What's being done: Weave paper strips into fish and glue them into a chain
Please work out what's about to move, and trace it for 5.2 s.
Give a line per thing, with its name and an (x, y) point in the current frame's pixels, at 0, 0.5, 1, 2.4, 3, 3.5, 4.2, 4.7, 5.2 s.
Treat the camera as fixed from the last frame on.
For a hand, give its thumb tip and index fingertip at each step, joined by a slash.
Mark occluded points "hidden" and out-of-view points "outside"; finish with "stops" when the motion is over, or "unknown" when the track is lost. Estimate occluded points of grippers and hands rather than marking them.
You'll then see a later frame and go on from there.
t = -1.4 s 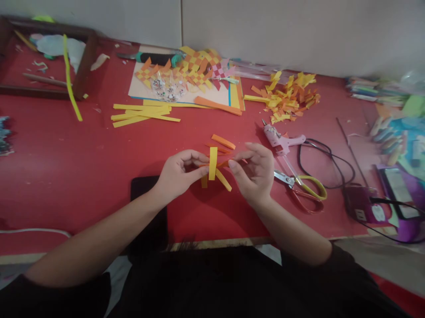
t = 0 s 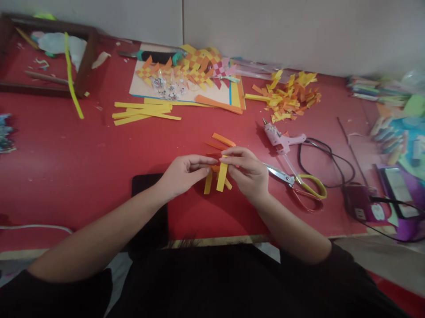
left hand: (214, 171)/(217, 164) (215, 172)/(218, 163) (214, 168)/(216, 157) (209, 159)/(209, 152) (209, 161)/(206, 151) (210, 163)/(210, 153) (209, 159)/(209, 150) (207, 157)/(208, 150) (210, 161)/(207, 151)
right hand: (229, 162)/(218, 161) (224, 165)/(216, 162) (223, 166)/(214, 162) (232, 166)/(235, 166) (222, 168)/(219, 164) (219, 169)/(219, 172) (216, 167)/(220, 173) (213, 170)/(221, 166) (220, 167)/(223, 167)

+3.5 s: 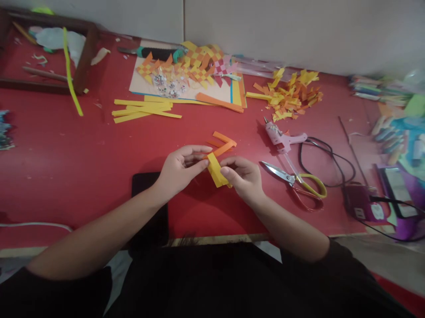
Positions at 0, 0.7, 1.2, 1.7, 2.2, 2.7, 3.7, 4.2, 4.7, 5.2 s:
yellow and orange paper strip weave: (216, 164) (215, 164) (214, 164) (211, 164) (212, 167) (211, 170) (212, 172) (212, 173) (214, 169) (215, 168)
left hand: (211, 161)/(210, 152) (209, 157)/(210, 149) (208, 155)/(208, 149) (210, 160)/(208, 150) (215, 164)/(209, 149) (213, 162)/(208, 149) (216, 169)/(207, 147) (217, 171)/(210, 151) (216, 168)/(214, 158) (217, 169)/(216, 158)

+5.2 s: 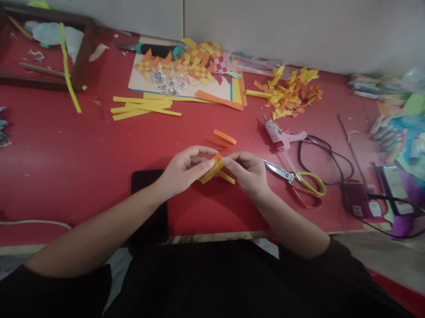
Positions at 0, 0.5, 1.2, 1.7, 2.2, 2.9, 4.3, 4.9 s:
left hand: (216, 166)/(216, 156) (218, 172)/(215, 160) (215, 164)/(213, 159) (216, 170)/(218, 159) (213, 160)/(209, 157) (214, 167)/(209, 159) (210, 158)/(205, 151) (210, 163)/(207, 153)
right hand: (222, 159)/(223, 165) (221, 160)/(222, 165) (217, 165)/(221, 171) (219, 165)/(229, 149) (218, 160)/(220, 155) (216, 162)/(223, 148) (217, 164)/(216, 173) (225, 165)/(221, 164)

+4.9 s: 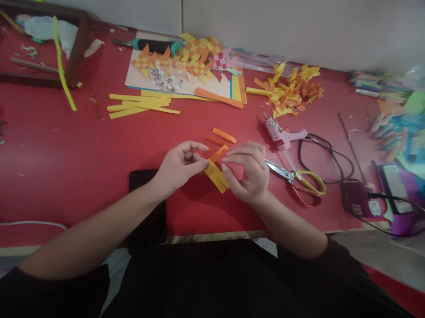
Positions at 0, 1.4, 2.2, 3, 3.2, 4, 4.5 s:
right hand: (225, 165)/(221, 164) (218, 161)/(219, 168) (218, 161)/(221, 168) (218, 162)/(219, 168) (220, 161)/(220, 167) (216, 164)/(218, 170) (216, 167)/(219, 171)

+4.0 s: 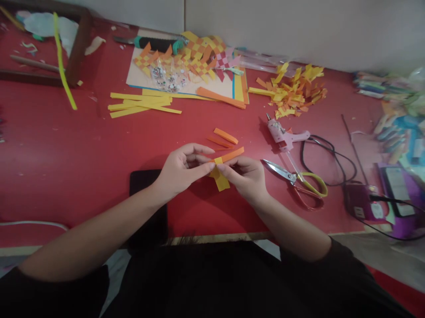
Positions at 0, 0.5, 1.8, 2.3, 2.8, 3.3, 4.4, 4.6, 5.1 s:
yellow and orange paper strip weave: (220, 168) (221, 169) (214, 165) (209, 161) (214, 176) (217, 178) (216, 182) (215, 182) (216, 176)
left hand: (216, 164)/(211, 154) (216, 166)/(211, 156) (211, 158)/(205, 147) (206, 152)/(199, 143) (217, 173)/(212, 160) (219, 175)/(216, 159) (219, 179)/(217, 161) (218, 178)/(214, 163) (219, 180)/(210, 167)
right hand: (218, 165)/(220, 171) (218, 168)/(221, 172) (214, 171)/(219, 177) (229, 171)/(232, 178) (221, 165)/(220, 169) (221, 167)/(221, 171) (218, 171)/(220, 174) stops

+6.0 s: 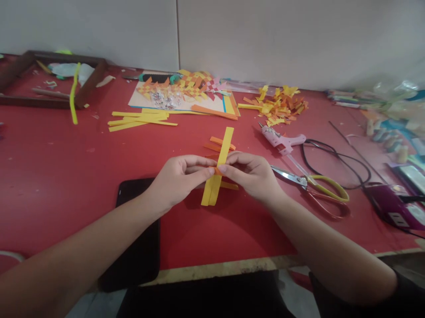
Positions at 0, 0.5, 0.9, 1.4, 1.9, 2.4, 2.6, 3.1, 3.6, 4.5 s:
left hand: (222, 171)/(216, 165) (221, 170)/(218, 166) (221, 170)/(217, 166) (222, 176)/(218, 165) (223, 180)/(217, 164) (217, 177)/(214, 168) (219, 179)/(212, 169) (215, 176)/(206, 169) (220, 182)/(211, 171) (216, 172)/(211, 162)
right hand: (217, 168)/(223, 173) (217, 168)/(226, 169) (217, 168)/(227, 170) (216, 171)/(229, 172) (216, 169)/(225, 171) (216, 170)/(224, 169) (217, 166)/(223, 169) (268, 140)/(268, 144) (217, 174)/(221, 179) (216, 173)/(221, 180)

